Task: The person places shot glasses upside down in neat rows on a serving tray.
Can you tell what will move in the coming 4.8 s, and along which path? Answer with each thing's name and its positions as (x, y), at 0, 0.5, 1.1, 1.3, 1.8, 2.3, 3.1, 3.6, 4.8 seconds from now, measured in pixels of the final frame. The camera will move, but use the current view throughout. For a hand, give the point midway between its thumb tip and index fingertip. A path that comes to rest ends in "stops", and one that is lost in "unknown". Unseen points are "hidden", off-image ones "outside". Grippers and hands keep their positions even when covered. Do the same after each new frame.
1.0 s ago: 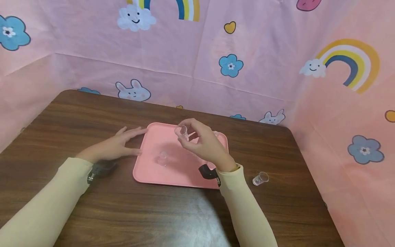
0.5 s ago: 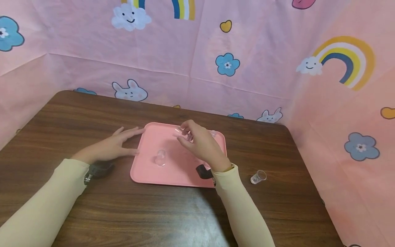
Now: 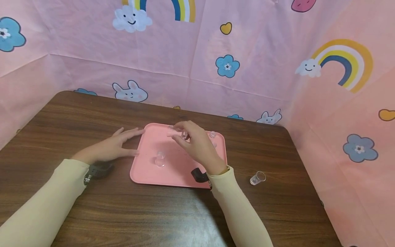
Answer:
clear shot glass: (178, 132) (177, 133) (170, 140) (166, 141) stops
clear shot glass: (257, 178) (257, 178) (257, 178) (257, 178) (257, 178) (257, 178) (257, 178) (255, 175) (239, 165)
right hand: (168, 133) (171, 133) (161, 137) (158, 139) (157, 142) (199, 143) (248, 178) (247, 177) (229, 168)

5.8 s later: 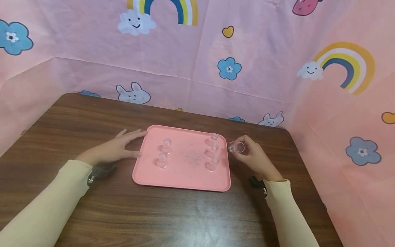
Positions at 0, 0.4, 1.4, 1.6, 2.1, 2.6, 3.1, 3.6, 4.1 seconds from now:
clear shot glass: (237, 148) (227, 137) (210, 131) (209, 131) (205, 129) (188, 122) (188, 125) (175, 129) (170, 133)
right hand: (227, 149) (216, 139) (201, 135) (202, 135) (197, 131) (181, 123) (184, 124) (166, 129) (165, 131)

